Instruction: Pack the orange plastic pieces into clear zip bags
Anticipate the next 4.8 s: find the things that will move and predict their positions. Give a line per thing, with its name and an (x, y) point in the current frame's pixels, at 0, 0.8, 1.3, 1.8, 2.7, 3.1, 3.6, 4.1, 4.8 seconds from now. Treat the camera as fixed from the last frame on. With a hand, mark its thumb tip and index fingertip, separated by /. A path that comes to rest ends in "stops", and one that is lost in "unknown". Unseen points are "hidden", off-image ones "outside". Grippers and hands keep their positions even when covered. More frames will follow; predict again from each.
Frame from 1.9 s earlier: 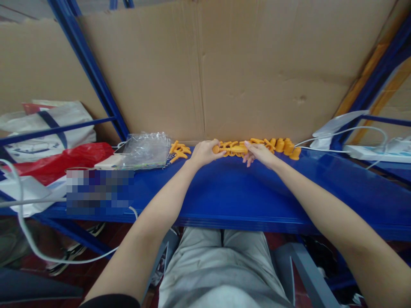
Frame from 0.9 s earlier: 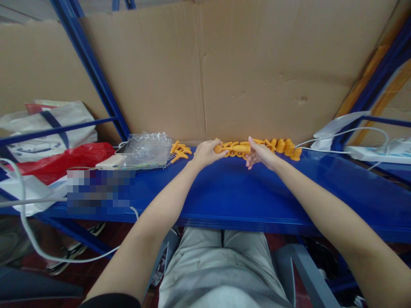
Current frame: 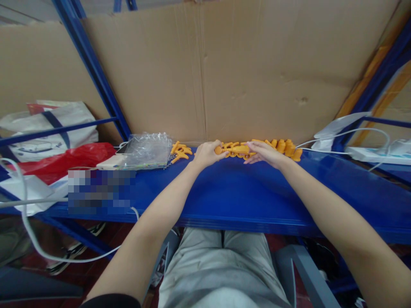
orange plastic corkscrew: (234, 150) (262, 131) (262, 141) stops
orange T-handle with metal spiral: hidden hidden hidden hidden (203, 159) (204, 160) (208, 153) (215, 149) (223, 147)
orange plastic corkscrew sleeve: (297, 154) (297, 154) (297, 154) (297, 154) (297, 154) hidden hidden hidden (248, 151)
left hand: (226, 152)/(220, 148) (219, 152)/(218, 139) (218, 153)/(217, 148) (211, 154)/(214, 152) (199, 161)/(208, 156) (198, 160)/(206, 154) (202, 154)/(209, 151) (215, 146)/(218, 147) (225, 151)/(223, 145)
right hand: (244, 143)/(241, 146) (263, 137)/(265, 128) (265, 146)/(260, 139) (264, 149)/(261, 141) (263, 151)/(262, 138) (279, 138)/(278, 128) unknown

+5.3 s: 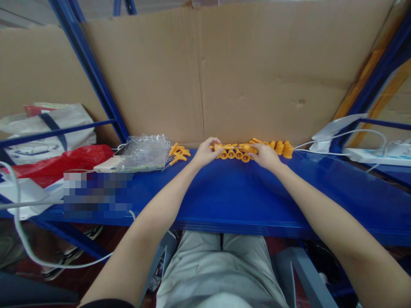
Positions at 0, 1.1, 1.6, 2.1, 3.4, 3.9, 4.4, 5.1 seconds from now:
orange T-handle with metal spiral: (220, 147) (222, 152) (221, 152) (222, 151) (223, 152) (222, 151) (223, 151) (230, 144)
orange plastic corkscrew sleeve: (249, 149) (240, 150) (239, 152) (241, 151) (241, 152) (239, 150) (241, 150) (247, 144)
left hand: (222, 149)/(220, 145) (224, 154)/(220, 150) (224, 154)/(219, 149) (225, 153)/(219, 150) (227, 155)/(220, 150) (226, 153)/(219, 150) (226, 153)/(220, 149) (220, 153)/(219, 136)
right hand: (248, 153)/(246, 147) (242, 153)/(241, 146) (240, 150)/(242, 152) (242, 143)/(245, 157) (241, 143)/(244, 159) (240, 148)/(243, 154) (241, 142)/(247, 155) (249, 140)/(248, 143)

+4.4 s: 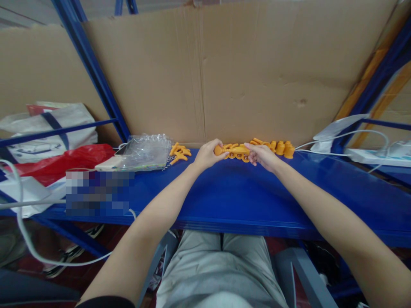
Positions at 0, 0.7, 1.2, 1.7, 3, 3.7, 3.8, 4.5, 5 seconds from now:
orange T-handle with metal spiral: (224, 151) (231, 144) (254, 136) (245, 139) (242, 143) stops
orange plastic corkscrew sleeve: (241, 150) (248, 144) (265, 141) (252, 145) hidden hidden hidden hidden hidden
orange T-handle with metal spiral: hidden hidden hidden hidden (208, 169) (214, 168) (217, 167) (221, 155) (221, 154)
orange plastic corkscrew sleeve: hidden hidden hidden hidden hidden (274, 123) (266, 129) (247, 158) (247, 155)
left hand: (227, 153)/(221, 149) (221, 153)/(220, 136) (190, 162)/(189, 155) (186, 158)/(187, 155) (203, 164)/(202, 164) (215, 173)/(207, 172) (212, 173)/(210, 172) (220, 160)/(220, 156) (218, 159)/(219, 154)
right hand: (241, 142)/(248, 155) (250, 140)/(248, 143) (256, 142)/(264, 138) (247, 146)/(249, 141) unknown

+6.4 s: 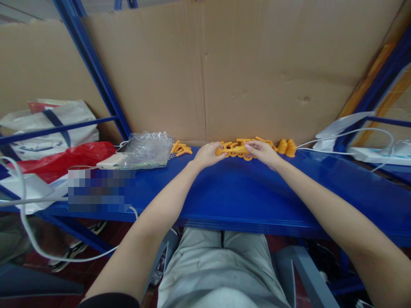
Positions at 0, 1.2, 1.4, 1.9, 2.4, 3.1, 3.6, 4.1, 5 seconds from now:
orange T-handle with metal spiral: (224, 151) (224, 150) (225, 150) (226, 150) (225, 152) (225, 151) (226, 151) (230, 154) (235, 136)
left hand: (224, 154)/(222, 151) (227, 152)/(221, 151) (227, 153)/(222, 150) (228, 153)/(223, 151) (227, 154)/(221, 152) (227, 153)/(222, 151) (213, 143)/(210, 136) (191, 156)/(189, 150) (199, 155)/(196, 154)
right hand: (242, 147)/(241, 146) (243, 149)/(245, 151) (244, 143)/(248, 155) (246, 137)/(248, 154) (241, 152)/(241, 151) (241, 145)/(243, 153) (243, 144)/(245, 149) (244, 142)/(248, 147) (237, 144)/(236, 140)

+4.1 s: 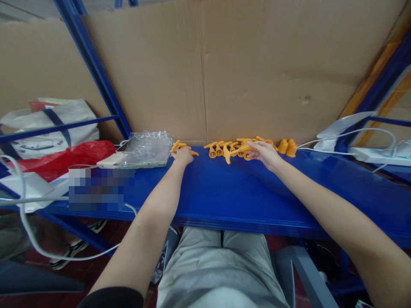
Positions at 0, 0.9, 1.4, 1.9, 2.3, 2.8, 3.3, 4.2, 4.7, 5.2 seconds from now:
orange T-handle with metal spiral: (231, 154) (235, 136) (237, 140) stops
orange plastic corkscrew sleeve: (247, 150) (239, 142) (243, 144) (246, 146) (246, 146) (246, 146) (246, 146) hidden hidden hidden
orange T-handle with metal spiral: hidden (198, 157) (199, 157) (199, 157) (201, 160) (206, 152) (214, 145) (223, 147) (224, 148) (225, 150)
orange plastic corkscrew sleeve: (292, 150) (292, 150) (292, 150) (291, 152) (290, 153) (290, 155) (292, 149) (251, 148) (248, 148) (244, 149)
left hand: (191, 156)/(189, 150) (199, 155)/(196, 154) (199, 155)/(197, 154) (198, 155)/(195, 154) (198, 160)/(203, 156) (200, 154)/(204, 151) (213, 147)/(215, 144) (219, 150)/(220, 146) (220, 150)/(221, 147) (224, 152)/(224, 147)
right hand: (245, 141)/(248, 146) (237, 143)/(236, 139) (237, 150)/(236, 143) (279, 134)/(277, 134) (288, 152)/(284, 151) (289, 153)/(292, 146) (287, 151)/(293, 146) (249, 151)/(246, 145) (248, 151)/(243, 145) (245, 153)/(238, 143)

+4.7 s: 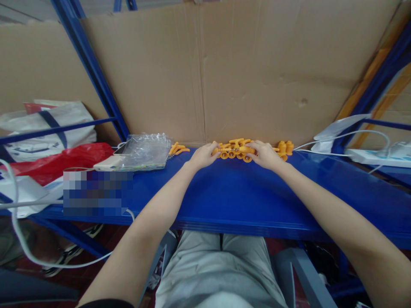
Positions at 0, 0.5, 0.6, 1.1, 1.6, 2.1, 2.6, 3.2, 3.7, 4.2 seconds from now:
left hand: (218, 153)/(219, 149) (222, 154)/(223, 149) (221, 153)/(222, 149) (223, 153)/(221, 148) (224, 152)/(221, 148) stops
right hand: (246, 153)/(242, 147) (243, 155)/(236, 146) (244, 155)/(238, 145) (241, 144)/(244, 154) (242, 146)/(245, 151) (242, 157)/(241, 147) (243, 151)/(245, 154) (242, 145)/(246, 155) (241, 152)/(242, 148) (244, 146)/(245, 153)

